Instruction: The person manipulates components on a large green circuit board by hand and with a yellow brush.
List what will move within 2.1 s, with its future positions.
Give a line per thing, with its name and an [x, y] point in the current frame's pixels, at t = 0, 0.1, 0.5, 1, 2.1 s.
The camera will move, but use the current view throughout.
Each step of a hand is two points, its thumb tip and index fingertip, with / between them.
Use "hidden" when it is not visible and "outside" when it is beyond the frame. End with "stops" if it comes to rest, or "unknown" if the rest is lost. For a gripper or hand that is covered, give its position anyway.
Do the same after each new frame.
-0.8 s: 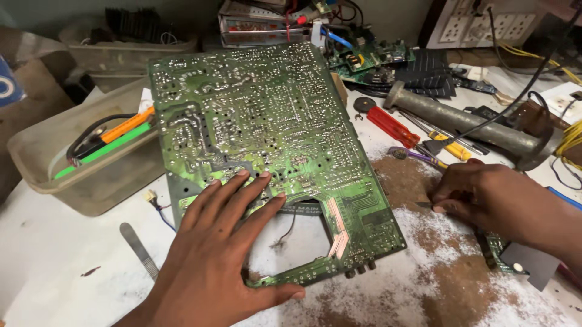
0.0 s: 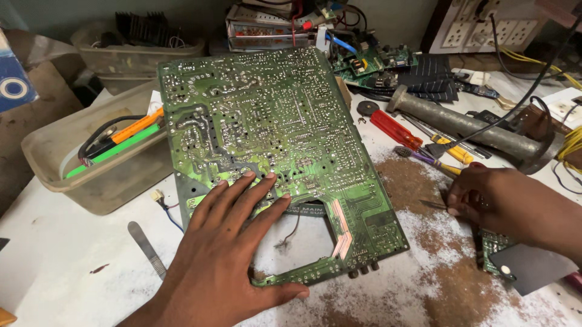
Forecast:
left hand: [307, 294]/[281, 200] [306, 293]/[281, 199] [305, 294]/[281, 200] [304, 301]/[279, 199] [274, 318]/[274, 210]
right hand: [446, 214]/[450, 201] [446, 212]/[456, 203] [442, 202]/[446, 198] [421, 209]/[410, 195] [348, 241]/[348, 230]

